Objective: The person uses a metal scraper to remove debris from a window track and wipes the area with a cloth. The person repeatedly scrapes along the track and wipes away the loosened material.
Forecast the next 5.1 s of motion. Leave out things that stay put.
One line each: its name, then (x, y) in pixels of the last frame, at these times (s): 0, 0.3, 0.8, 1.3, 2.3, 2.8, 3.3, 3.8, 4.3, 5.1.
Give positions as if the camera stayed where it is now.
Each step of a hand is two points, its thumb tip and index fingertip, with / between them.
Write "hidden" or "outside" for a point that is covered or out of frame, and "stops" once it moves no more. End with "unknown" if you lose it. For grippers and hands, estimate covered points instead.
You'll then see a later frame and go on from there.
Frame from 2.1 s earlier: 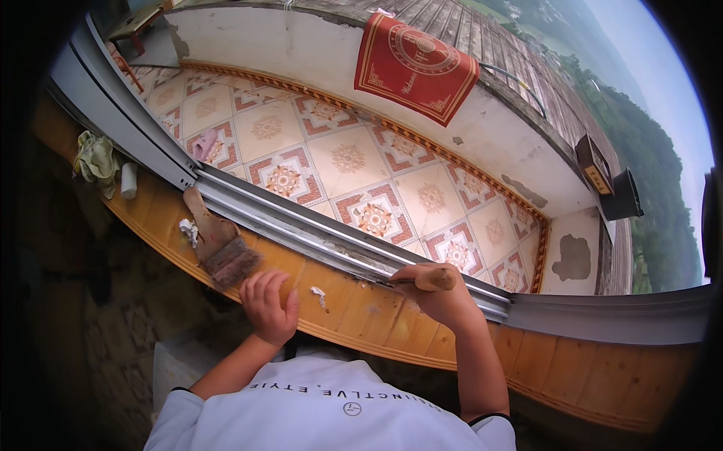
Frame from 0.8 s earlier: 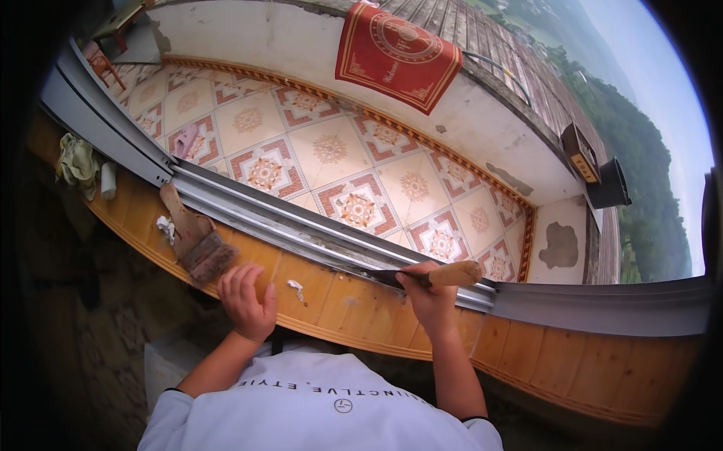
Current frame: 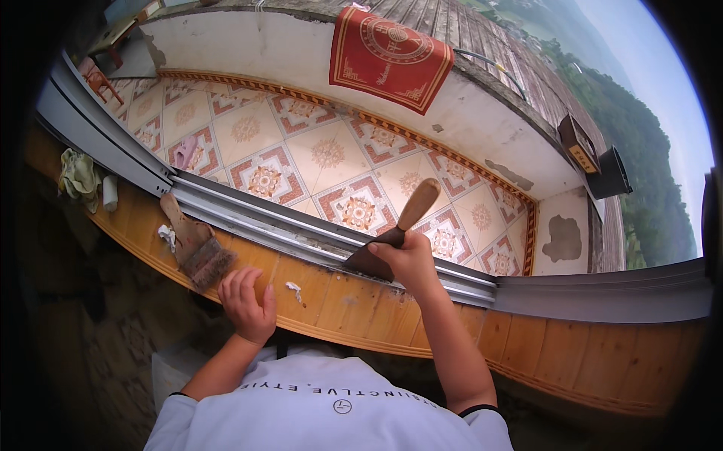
metal scraper with wooden handle: (395, 235) (385, 224) (384, 221) (381, 216) (333, 235) (202, 325) (201, 297) (213, 288) (201, 334) (471, 343)
left hand: (269, 288)/(258, 271) (266, 287)/(256, 271) (267, 286)/(255, 270) (267, 284)/(255, 268) (272, 284)/(264, 272) (197, 375)/(190, 371) (203, 400)/(194, 397) (195, 404)/(187, 401) (182, 348)/(176, 340) (258, 315)/(254, 300)
right hand: (372, 246)/(374, 248) (365, 239)/(373, 242) (366, 234)/(374, 232) (364, 230)/(371, 224) (325, 233)/(324, 238) (196, 319)/(197, 323) (195, 292)/(196, 291) (203, 284)/(212, 278) (186, 331)/(178, 319) (454, 332)/(462, 327)

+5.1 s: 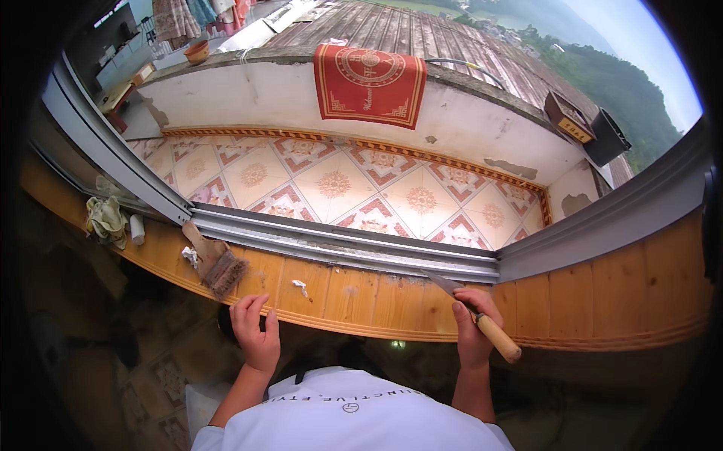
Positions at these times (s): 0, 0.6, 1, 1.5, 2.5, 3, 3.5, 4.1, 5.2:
metal scraper with wooden handle: (472, 312) (461, 295) (454, 297) (373, 292) (365, 229) (363, 238) (341, 281) (298, 270) (381, 261)
left hand: (271, 314)/(266, 300) (291, 295)/(286, 281) (292, 299)/(288, 285) (298, 301)/(292, 286) (302, 299)/(297, 284) (303, 301)/(297, 286) (305, 299)/(298, 284) (307, 302)/(298, 283) (301, 297)/(296, 283)
right hand: (453, 304)/(459, 298) (443, 289)/(446, 283) (438, 290)/(442, 285) (357, 282)/(366, 278) (348, 235)/(355, 236) (348, 238)/(347, 239) (318, 275)/(328, 268) (280, 269)/(286, 259) (360, 244)/(368, 254)

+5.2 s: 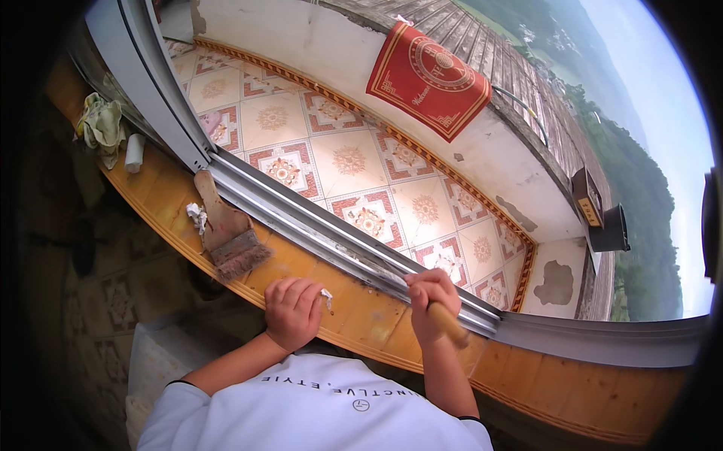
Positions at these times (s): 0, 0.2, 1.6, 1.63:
metal scraper with wooden handle: (427, 302) (408, 320) (424, 235) (424, 235)
right hand: (414, 279)/(413, 288) (393, 304)/(398, 304) (414, 213)/(409, 230) (414, 213)/(409, 229)

